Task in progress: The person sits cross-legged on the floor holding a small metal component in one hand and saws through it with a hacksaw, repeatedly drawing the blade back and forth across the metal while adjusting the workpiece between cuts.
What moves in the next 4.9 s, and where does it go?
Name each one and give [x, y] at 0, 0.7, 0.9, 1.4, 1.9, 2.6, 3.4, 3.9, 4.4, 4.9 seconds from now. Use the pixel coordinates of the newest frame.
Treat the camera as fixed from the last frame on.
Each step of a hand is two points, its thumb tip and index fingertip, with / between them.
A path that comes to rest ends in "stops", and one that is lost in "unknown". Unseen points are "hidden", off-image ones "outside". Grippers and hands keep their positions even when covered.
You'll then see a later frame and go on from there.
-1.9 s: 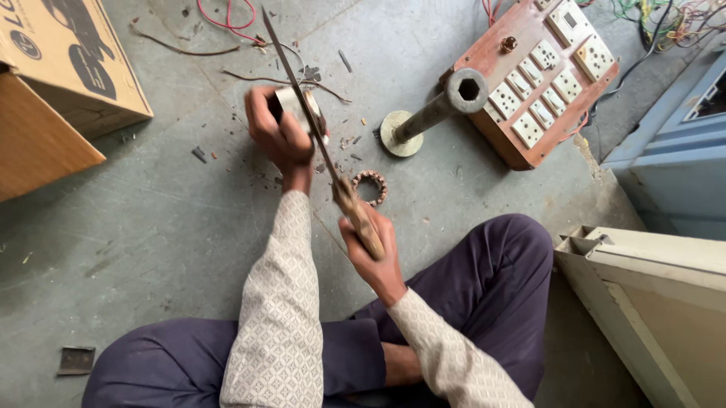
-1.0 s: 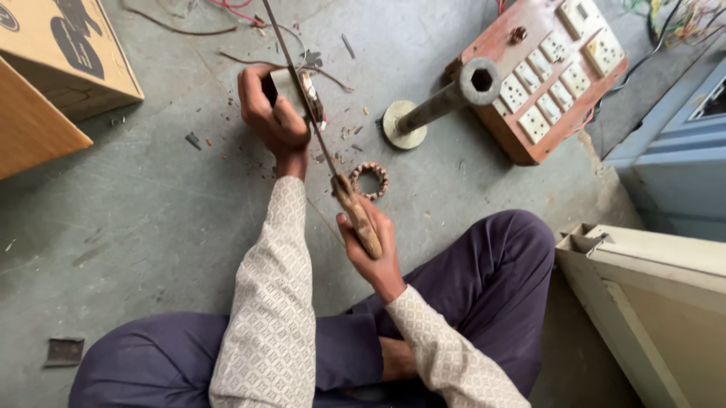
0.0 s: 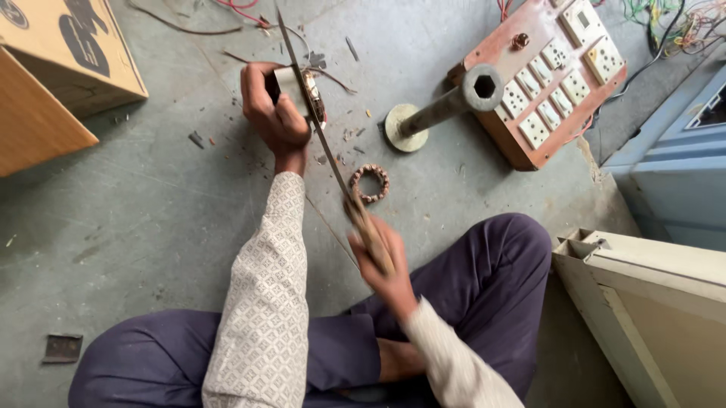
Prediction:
hacksaw with wooden handle: [338, 176] [332, 180] [332, 157] [337, 177] [343, 196] [319, 134] [327, 159] [321, 151] [350, 215] [367, 239]
right hand: [351, 239]/[356, 212] [343, 243]/[349, 218] [343, 224]/[349, 200] [348, 239]/[356, 213] [357, 261]/[362, 233] [340, 208]/[346, 186] [342, 227]/[348, 204] [336, 217]/[338, 198] [369, 278]/[371, 251] [398, 313]/[403, 277]

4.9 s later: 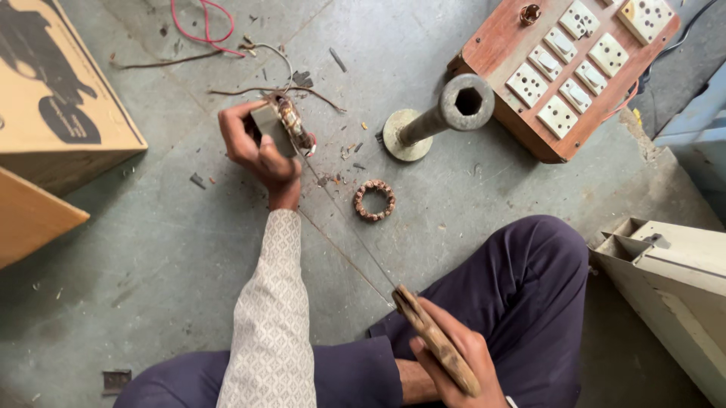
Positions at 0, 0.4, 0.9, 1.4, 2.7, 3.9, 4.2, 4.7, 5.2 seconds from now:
hacksaw with wooden handle: [377, 263] [360, 275] [357, 273] [373, 255] [367, 236] [360, 237] [346, 200] [348, 180] [376, 240]
metal motor stator with copper windings: [281, 125] [284, 132] [282, 132] [282, 123] [271, 129] [292, 124] [298, 127] [315, 130] [314, 131]
left hand: [268, 132]/[257, 106] [273, 140]/[258, 113] [273, 143]/[255, 112] [271, 131]/[257, 104] [255, 136]/[259, 104] [278, 130]/[269, 108] [285, 129]/[275, 106] [304, 138]/[292, 108] [304, 137]/[298, 110]
right hand: [415, 341]/[419, 301] [399, 342]/[405, 306] [395, 341]/[398, 302] [405, 322]/[419, 290] [393, 294]/[398, 252] [375, 297]/[377, 266] [356, 246]/[365, 218] [367, 252]/[370, 228] [395, 308]/[392, 278]

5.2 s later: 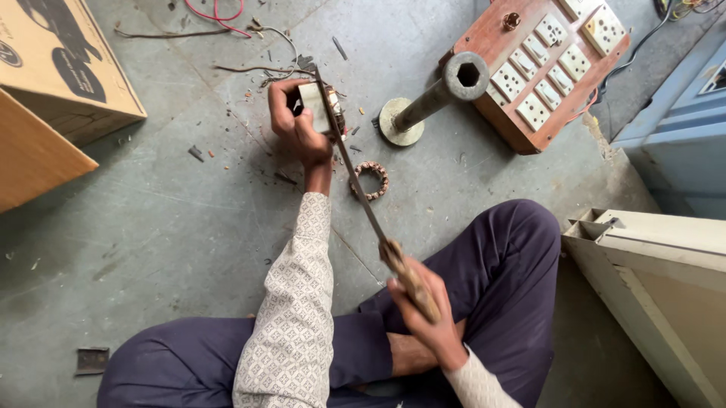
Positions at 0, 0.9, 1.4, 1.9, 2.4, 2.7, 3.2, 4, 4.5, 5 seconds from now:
hacksaw with wooden handle: [371, 215] [358, 171] [380, 204] [363, 173] [381, 208] [378, 205] [382, 216] [364, 171] [368, 183] [384, 220]
metal motor stator with copper windings: [319, 108] [323, 114] [321, 107] [328, 120] [325, 107] [323, 103] [322, 98] [326, 101] [331, 105] [327, 98]
left hand: [310, 112]/[304, 87] [315, 116]/[304, 95] [314, 112]/[300, 92] [321, 119]/[312, 99] [316, 109]/[306, 89] [316, 108]/[305, 88] [311, 101]/[305, 85] [316, 101]/[308, 81] [324, 103]/[317, 83] [318, 100]/[309, 80]
right hand: [388, 279]/[386, 252] [375, 241]/[376, 223] [394, 263]/[397, 242] [384, 240]/[390, 219] [388, 266]/[390, 231] [389, 263]/[389, 231] [392, 273]/[393, 241] [384, 236]/[395, 209] [380, 252]/[384, 224] [397, 280]/[402, 249]

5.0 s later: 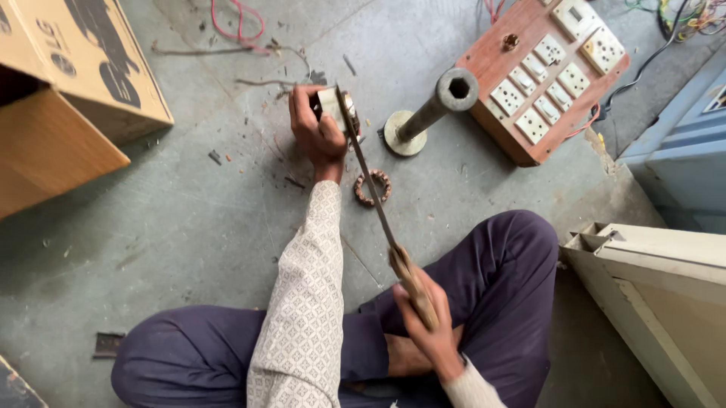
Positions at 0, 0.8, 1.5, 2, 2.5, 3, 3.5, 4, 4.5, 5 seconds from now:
hacksaw with wooden handle: [385, 224] [360, 156] [371, 173] [383, 208] [381, 200] [379, 171] [397, 217] [384, 204] [389, 237] [382, 219]
metal motor stator with copper windings: [336, 111] [334, 110] [346, 122] [343, 106] [342, 110] [347, 111] [347, 108] [347, 112] [343, 105] [346, 111]
left hand: [327, 113]/[319, 95] [326, 111]/[318, 95] [337, 118]/[332, 101] [333, 107]/[328, 91] [336, 109]/[331, 93] [342, 106]/[333, 96] [339, 107]/[330, 91] [338, 116]/[333, 98] [334, 106]/[327, 93] [337, 110]/[329, 96]
right hand: [395, 281]/[401, 252] [379, 230]/[384, 217] [374, 238]/[379, 222] [392, 273]/[399, 239] [388, 262]/[394, 232] [384, 234]/[398, 198] [397, 268]/[411, 226] [390, 259]/[400, 223] [394, 291]/[407, 255] [385, 274]/[401, 238]

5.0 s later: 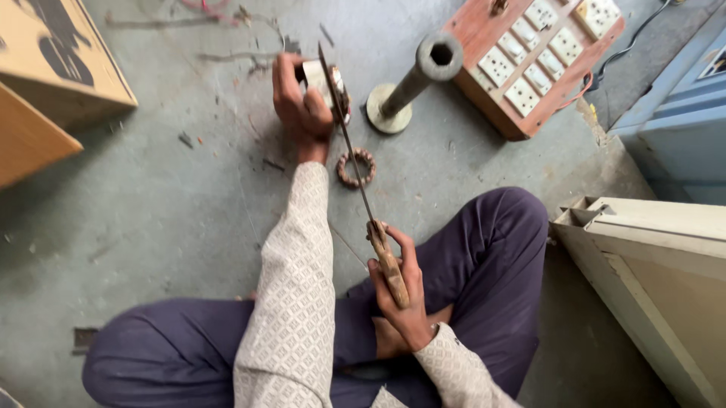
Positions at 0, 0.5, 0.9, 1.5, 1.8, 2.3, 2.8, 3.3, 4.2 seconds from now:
hacksaw with wooden handle: [365, 201] [369, 201] [361, 202] [379, 208] [380, 200] [359, 189] [360, 190] [349, 194] [352, 199]
metal motor stator with copper windings: [323, 86] [322, 88] [316, 81] [322, 90] [320, 92] [290, 82] [282, 86] [276, 92] [283, 89]
left hand: [313, 85]/[304, 70] [311, 88]/[302, 70] [306, 83]/[297, 67] [310, 99]/[300, 78] [343, 142]/[294, 80] [297, 120]/[265, 73] [310, 117]/[269, 71] [294, 127]/[248, 67] [231, 104]/[236, 82]
right hand: [370, 257]/[385, 220] [366, 251]/[381, 214] [362, 248]/[378, 213] [390, 275]/[399, 241] [395, 268]/[403, 235] [375, 256]/[383, 218] [377, 253]/[384, 217] [368, 257]/[374, 221] [368, 265]/[377, 229]

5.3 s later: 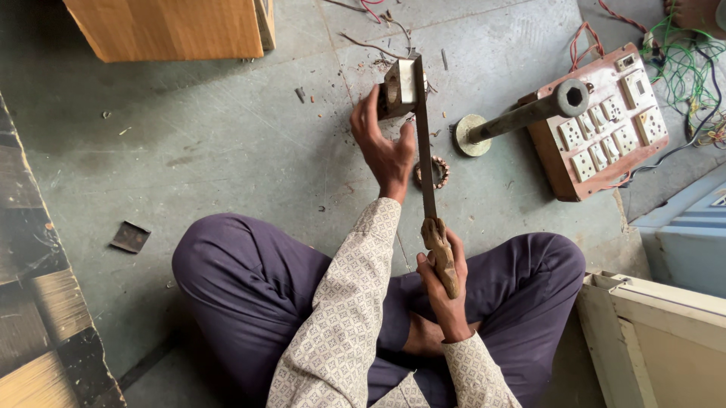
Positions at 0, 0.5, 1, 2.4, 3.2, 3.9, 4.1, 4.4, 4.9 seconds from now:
hacksaw with wooden handle: [429, 195] [430, 196] [428, 195] [419, 198] [421, 137] [414, 135] [415, 143] [424, 177] [423, 186]
left hand: [406, 125]/[376, 86] [418, 106]/[391, 91] [414, 104]/[397, 94] [393, 72]/[387, 57] [391, 73]/[391, 62] [400, 74]/[397, 62] [401, 80]/[396, 63] [400, 84]/[394, 64] [400, 90]/[393, 76]
right hand: [418, 257]/[439, 227] [419, 257]/[438, 227] [417, 258]/[438, 229] [411, 258]/[429, 229] [413, 189]/[433, 159] [405, 200]/[425, 169] [405, 210]/[426, 179] [418, 235]/[438, 203] [417, 253]/[435, 222]

